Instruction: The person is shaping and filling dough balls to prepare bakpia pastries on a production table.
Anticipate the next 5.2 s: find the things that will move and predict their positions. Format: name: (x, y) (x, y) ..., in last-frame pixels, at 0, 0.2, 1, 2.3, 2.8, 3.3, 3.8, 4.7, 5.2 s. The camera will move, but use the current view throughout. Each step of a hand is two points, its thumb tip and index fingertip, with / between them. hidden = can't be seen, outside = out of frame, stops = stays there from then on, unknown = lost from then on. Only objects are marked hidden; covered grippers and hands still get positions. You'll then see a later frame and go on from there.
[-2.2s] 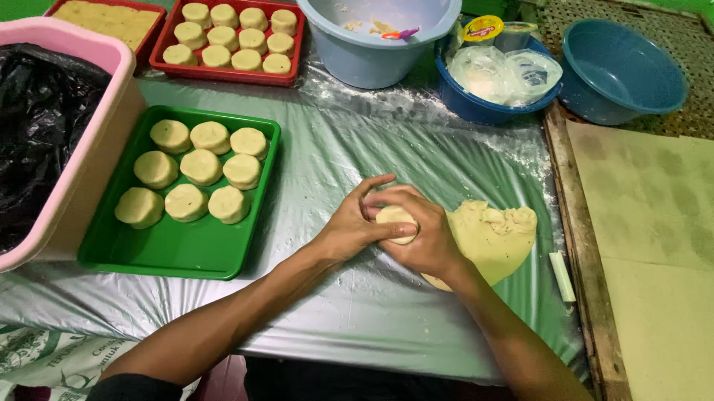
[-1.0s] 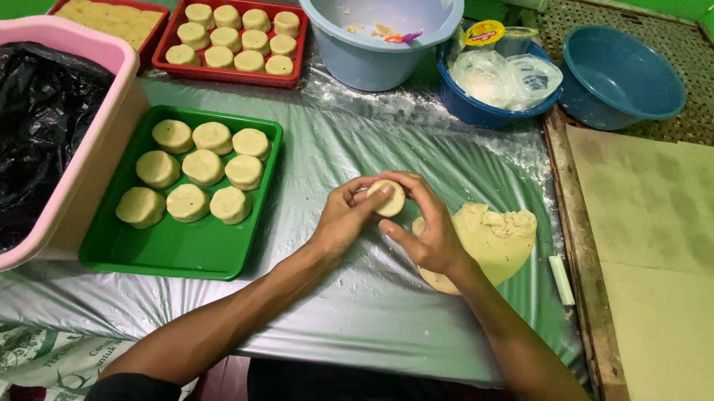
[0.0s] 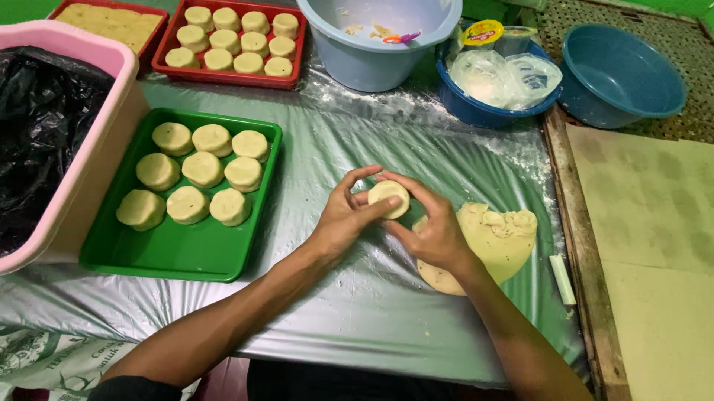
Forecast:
round dough patty: (388, 199) (390, 203) (393, 218) (407, 221) (449, 191) (247, 224) (181, 250) (149, 253) (149, 253)
left hand: (392, 201)/(377, 167) (385, 188)/(380, 172) (398, 213)/(389, 178) (412, 224)/(394, 184) (388, 188)/(399, 193) (421, 243)/(419, 224) (423, 249)/(423, 212) (423, 254)/(426, 221) (411, 260)/(413, 226)
right hand: (381, 226)/(382, 175) (375, 223)/(385, 184) (376, 229)/(382, 199) (380, 236)/(387, 213) (435, 219)/(431, 171) (216, 253)/(170, 216) (164, 261)/(115, 245) (152, 266)/(124, 267) (136, 275)/(106, 270)

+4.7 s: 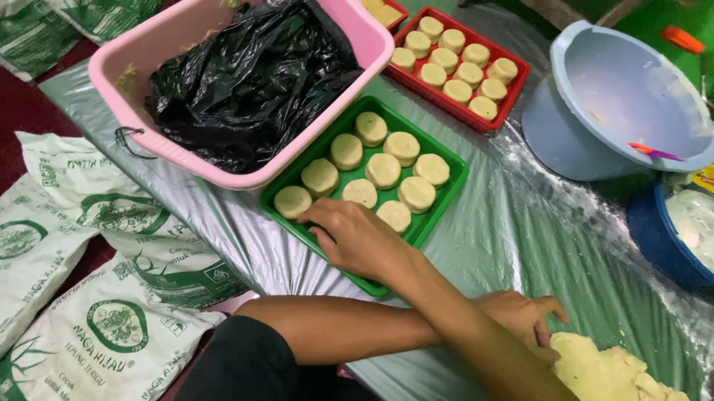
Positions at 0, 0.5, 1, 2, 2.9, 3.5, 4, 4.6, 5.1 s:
small dough ball: hidden hidden hidden hidden hidden outside outside (582, 341) (544, 317)
large flat dough slab: (608, 375) (608, 375) (608, 375) (608, 375) outside outside outside outside outside
left hand: (549, 359)/(556, 325) (539, 359)/(551, 325) (517, 342)/(533, 332) (579, 359)/(600, 336) (580, 361)/(594, 339) (575, 355)/(591, 336) (583, 347)/(599, 331) (591, 282)/(602, 318) (589, 293)/(585, 313)
right hand: (321, 233)/(300, 220) (305, 232)/(287, 215) (527, 298)/(509, 272) (671, 365)/(698, 390) outside outside outside (598, 371)/(589, 324) (689, 380)/(700, 356)

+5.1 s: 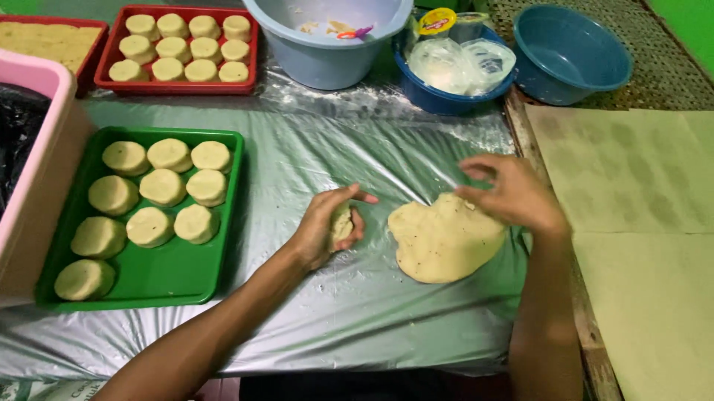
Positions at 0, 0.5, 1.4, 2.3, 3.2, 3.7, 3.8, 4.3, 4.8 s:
small dough ball: (341, 224) (348, 219) (347, 219) (364, 217) (396, 228) (341, 217) (340, 211) (330, 209) (350, 204)
left hand: (352, 184)/(373, 198) (358, 203)/(373, 186) (366, 197)/(372, 193) (364, 185)/(389, 190) (338, 176)/(381, 182) (373, 203)/(377, 202) (379, 218)/(377, 201) (365, 193)/(349, 229) (335, 177)/(359, 185)
right hand: (457, 197)/(461, 174) (483, 208)/(481, 200) (361, 215)/(358, 212) (349, 235)/(352, 185) (393, 197)/(393, 237) (345, 239)/(341, 191) (344, 235)/(342, 189) (354, 220)/(352, 182) (350, 223)/(350, 183)

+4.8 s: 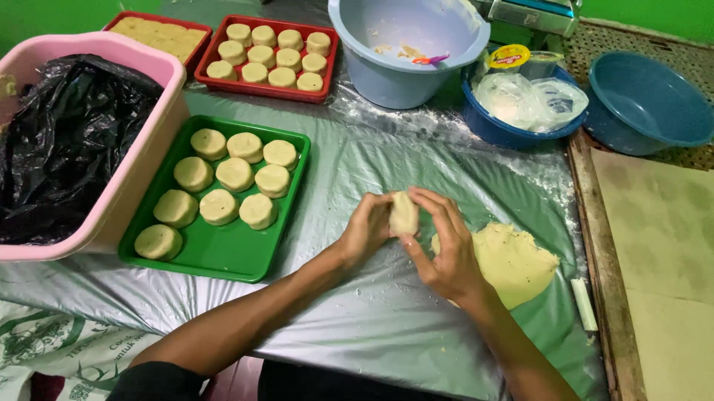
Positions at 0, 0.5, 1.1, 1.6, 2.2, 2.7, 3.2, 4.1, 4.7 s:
small dough ball: (403, 215) (461, 246) (401, 232) (389, 223) (384, 226) (393, 232) (394, 232) (398, 231) (388, 224)
left hand: (393, 188)/(413, 199) (398, 189)/(434, 211) (393, 199)/(426, 213) (415, 210)/(416, 223) (413, 224)/(396, 246) (421, 235)/(402, 252) (421, 236)/(402, 252) (423, 229)/(434, 213) (417, 212)/(419, 220)
right hand: (402, 233)/(408, 195) (428, 220)/(435, 255) (407, 245)/(401, 208) (388, 239)/(411, 192) (511, 237)/(506, 221) (499, 242)/(495, 225) (506, 235)/(496, 226) (522, 199)/(527, 182) (432, 218)/(427, 202)

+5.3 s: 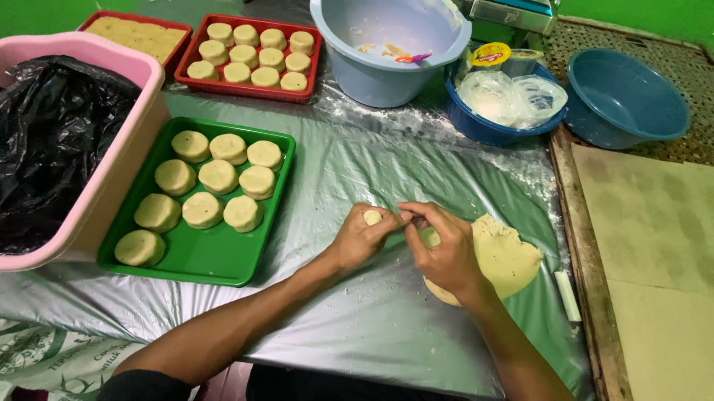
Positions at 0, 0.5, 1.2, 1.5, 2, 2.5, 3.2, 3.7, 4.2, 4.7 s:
small dough ball: (373, 219) (377, 224) (382, 225) (384, 225) (388, 226) (363, 213) (378, 220) (375, 225) (377, 228) (364, 226)
left hand: (405, 222)/(384, 241) (395, 223)/(397, 196) (372, 195)/(424, 231) (385, 203)/(425, 213) (413, 223)/(418, 211) (393, 203)/(381, 225) (407, 220)/(391, 237) (394, 208)/(404, 212) (387, 195)/(410, 202) (379, 184)/(364, 236)
right hand: (408, 220)/(399, 208) (402, 232)/(394, 202) (399, 224)/(391, 216) (412, 213)/(405, 237) (395, 242)/(406, 178) (485, 184)/(473, 176) (490, 230)/(479, 224) (511, 203)/(490, 195) (387, 228)/(385, 219) (414, 218)/(403, 210)

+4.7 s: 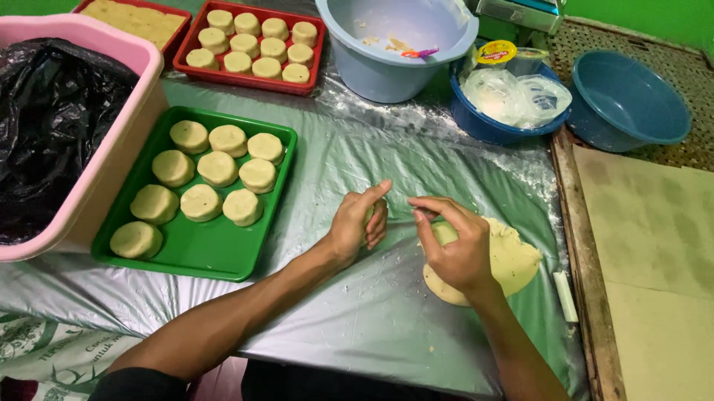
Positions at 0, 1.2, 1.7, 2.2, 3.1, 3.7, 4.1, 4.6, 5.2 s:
small dough ball: (367, 221) (401, 241) (431, 244) (391, 229) (406, 232) (466, 234) (381, 232) (380, 223) (392, 225)
left hand: (384, 178)/(367, 230) (363, 176)/(430, 206) (382, 190)/(423, 204) (402, 204)/(415, 203) (383, 181)/(422, 203) (380, 179)/(422, 204) (388, 192)/(412, 184) (410, 214)/(397, 234) (396, 203)/(402, 214)
right hand: (419, 213)/(408, 205) (376, 239)/(379, 207) (437, 209)/(420, 244) (394, 230)/(390, 193) (377, 247)/(389, 200) (448, 197)/(441, 241) (383, 248)/(380, 204) (378, 254)/(402, 179) (400, 238)/(413, 183)

